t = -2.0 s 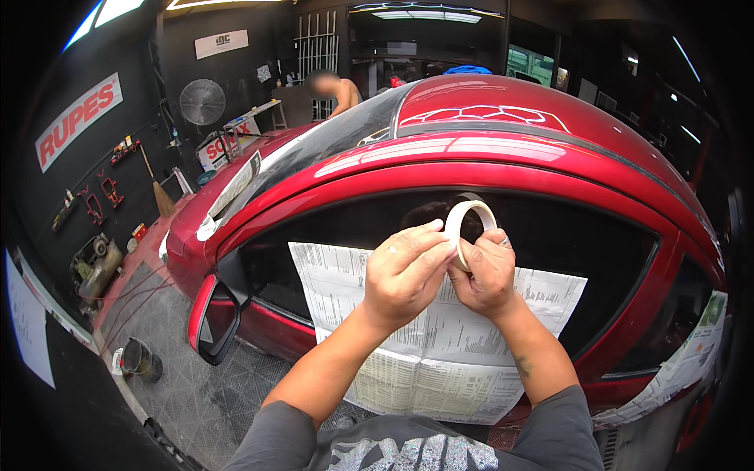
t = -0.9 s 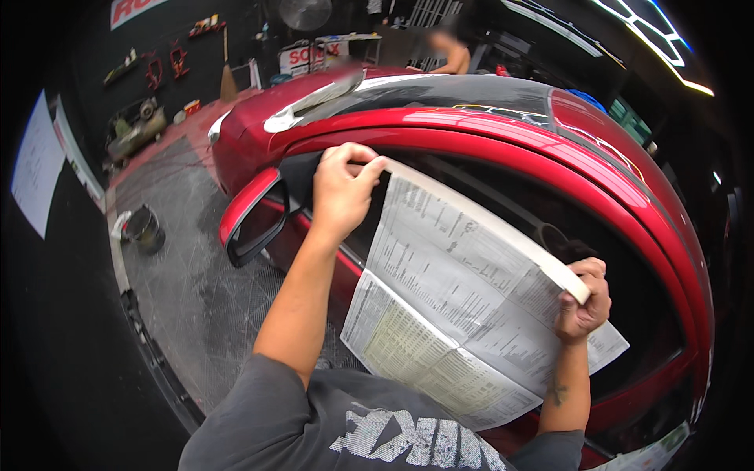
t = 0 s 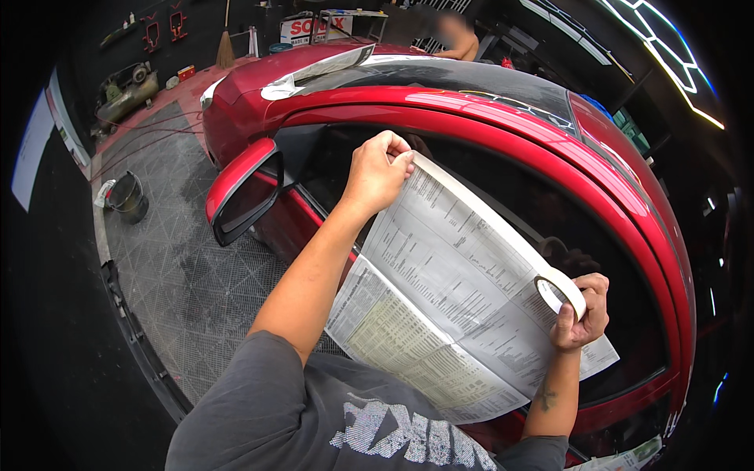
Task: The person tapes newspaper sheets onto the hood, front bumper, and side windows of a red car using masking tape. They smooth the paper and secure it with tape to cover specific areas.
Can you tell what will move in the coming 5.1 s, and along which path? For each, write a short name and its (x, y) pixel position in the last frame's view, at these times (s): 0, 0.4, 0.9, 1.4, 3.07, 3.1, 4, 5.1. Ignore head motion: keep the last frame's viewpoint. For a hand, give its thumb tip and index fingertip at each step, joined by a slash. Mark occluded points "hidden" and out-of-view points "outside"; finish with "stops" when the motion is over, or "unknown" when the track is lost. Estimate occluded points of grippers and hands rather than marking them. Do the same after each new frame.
roll of masking tape: (561, 296) (560, 294) (558, 324) (590, 326) (629, 378) (628, 377) (613, 383) (569, 463)
newspaper sheet: (445, 300) (445, 300) (454, 315) (446, 319) (454, 318) (453, 318) (427, 303) (433, 308)
left hand: (410, 153)/(407, 155) (383, 150)/(368, 148) (459, 230)/(417, 158) (456, 225)/(413, 155) (527, 311)/(556, 272) (530, 315)/(559, 278) (581, 375)/(617, 348) (558, 357)/(592, 316)
right hand: (564, 302)/(572, 298) (563, 299)/(573, 300) (543, 349)/(566, 320) (583, 334)/(576, 306) (620, 379)/(625, 366) (620, 379)/(625, 366) (602, 385)/(613, 375) outside/(584, 470)

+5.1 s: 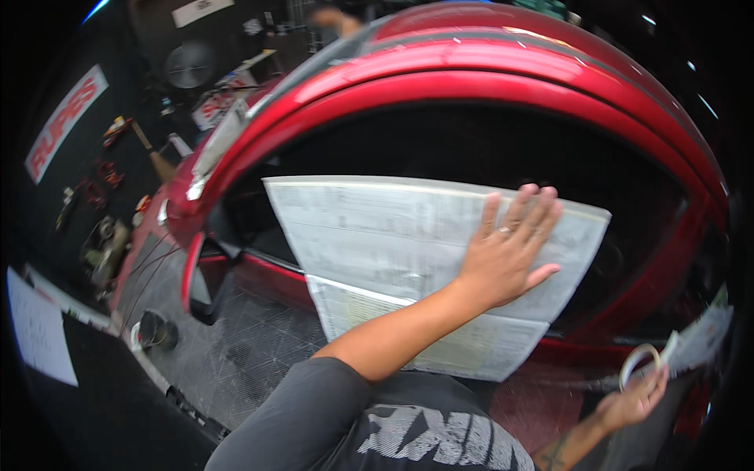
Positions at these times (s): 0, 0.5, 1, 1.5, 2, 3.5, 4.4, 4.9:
roll of masking tape: (641, 369) (638, 373) (610, 375) (615, 392) (409, 389) (146, 280) (136, 233) (150, 194)
newspaper sheet: (426, 280) (412, 275) (371, 274) (328, 374) (243, 398) (132, 327) (126, 252) (133, 215)
left hand: (545, 267)/(548, 202) (278, 190)/(267, 178) (278, 183)/(276, 184) (248, 415)/(234, 416) (199, 417)/(184, 413) (123, 348)/(118, 348) (121, 255)/(120, 254) (127, 220)/(126, 219)
right hand: (654, 377)/(663, 369) (660, 362)/(672, 354) (637, 361)/(659, 347) (553, 331)/(563, 298) (371, 392)/(363, 390) (145, 302)/(144, 298) (135, 245)/(134, 241) (145, 206)/(145, 203)

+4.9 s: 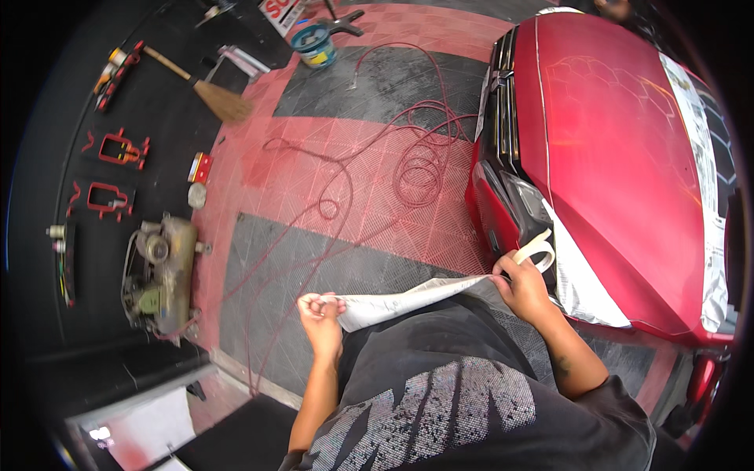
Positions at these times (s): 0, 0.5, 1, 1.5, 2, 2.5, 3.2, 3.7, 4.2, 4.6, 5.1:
roll of masking tape: (536, 254) (469, 250) (440, 222) (469, 172) (483, 167) (503, 177) (508, 179) (517, 191) (522, 205) (517, 199) (508, 193)
newspaper sheet: (406, 300) (392, 207) (414, 179) (435, 113) (469, 100) (495, 105) (492, 113) (489, 118) stops
left hand: (333, 299)/(319, 295) (318, 163)/(312, 156) (368, 102)/(366, 93) (439, 69)/(439, 62) (492, 68)/(495, 64) (510, 66)/(512, 63) (511, 61)/(511, 57) (519, 70)/(520, 63) (522, 73)/(525, 61) (523, 71)/(527, 54) (521, 70)/(522, 49)
right hand: (495, 281)/(501, 275) (422, 255)/(428, 245) (405, 208)/(413, 203) (446, 150)/(452, 150) (482, 144)/(484, 147) (508, 155)/(511, 161) (520, 164)/(522, 173) (531, 173)/(530, 184) (538, 188)/(537, 199) (536, 180)/(533, 192) (525, 173)/(528, 181)

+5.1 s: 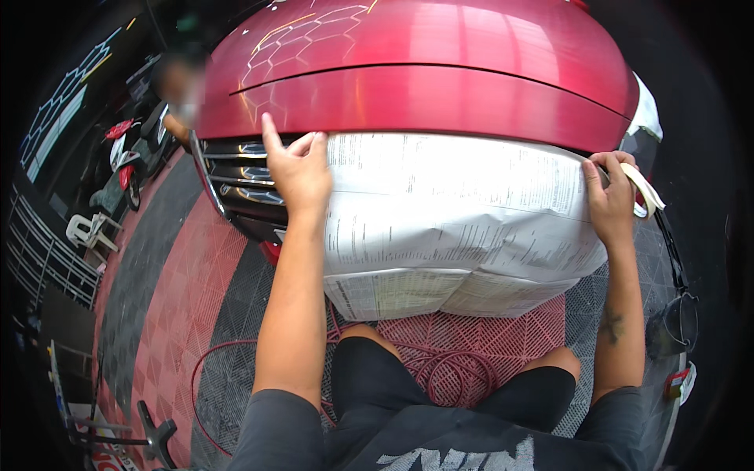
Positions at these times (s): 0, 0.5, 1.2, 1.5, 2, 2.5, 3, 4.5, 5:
roll of masking tape: (639, 191) (633, 198) (630, 197) (646, 213) (642, 189) (639, 177) (649, 198) (636, 282) (620, 214)
newspaper sheet: (454, 233) (454, 237) (466, 235) (480, 233) (488, 227) (487, 229) (473, 232) (451, 222) (487, 224)
left hand: (319, 133)/(262, 124) (317, 136)/(265, 126) (310, 139)/(262, 128) (309, 137)/(263, 125) (303, 138)/(256, 128) (300, 139)/(253, 130) (306, 139)/(257, 131) (288, 137)/(250, 124) (288, 139)/(250, 127)
right hand: (587, 162)/(593, 161) (580, 160)/(588, 163) (573, 160)/(583, 163) (590, 164)/(612, 161) (598, 159)/(600, 164) (595, 147)/(597, 156) (601, 155)/(605, 158) (622, 235)/(630, 228) (579, 184)/(610, 157)

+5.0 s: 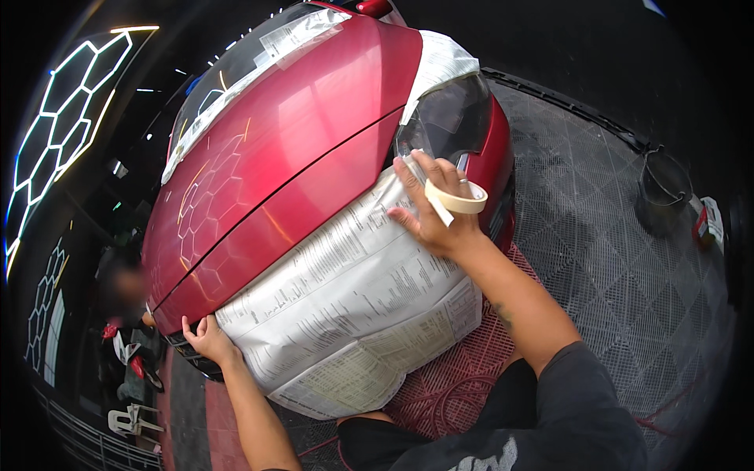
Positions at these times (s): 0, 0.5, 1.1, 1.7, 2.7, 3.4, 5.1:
roll of masking tape: (456, 197) (494, 175) (469, 186) (429, 222) (424, 220) (427, 267) (501, 314)
newspaper sheet: (353, 297) (355, 294) (334, 317) (326, 319) (323, 330) (317, 334) (397, 293)
left hand: (210, 313)/(186, 315) (212, 309)/(189, 310) (246, 311)/(227, 304) (297, 301)/(275, 275) (256, 325)/(237, 297) (260, 335)/(232, 313) (392, 305)/(382, 263)
right hand: (391, 214)/(401, 162) (430, 179)/(444, 135) (406, 201)/(415, 159) (375, 235)/(371, 198) (367, 234)/(365, 203) (379, 274)/(366, 235) (451, 293)/(475, 277)

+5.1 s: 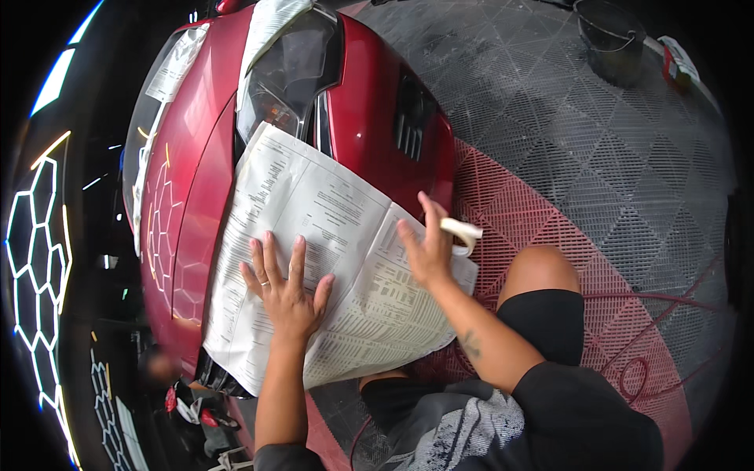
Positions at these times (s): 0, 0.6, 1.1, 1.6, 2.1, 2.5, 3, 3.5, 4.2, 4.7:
roll of masking tape: (459, 235) (411, 220) (396, 244) (372, 309) (372, 313) (389, 300) (414, 281) (432, 269) (395, 293) (376, 294)
newspaper sheet: (330, 261) (316, 259) (313, 261) (287, 258) (279, 261) (280, 264) (289, 251) (290, 271) (290, 267) (293, 287)
left hand: (329, 277)/(297, 242) (303, 264)/(270, 233) (296, 280)/(286, 294) (319, 289)/(303, 248) (333, 289)/(299, 229) (350, 291)/(321, 231) (352, 285)/(353, 247) (347, 297)/(329, 259) (347, 298)/(349, 277) (337, 250)/(313, 249)
right hand: (391, 236)/(415, 206) (380, 256)/(375, 253) (359, 277)/(356, 267) (349, 337)/(330, 330) (359, 360)/(337, 340) (363, 329)/(355, 330) (372, 329)/(376, 305) (390, 303)/(400, 300) (374, 309)/(355, 313) (362, 308)/(351, 306)

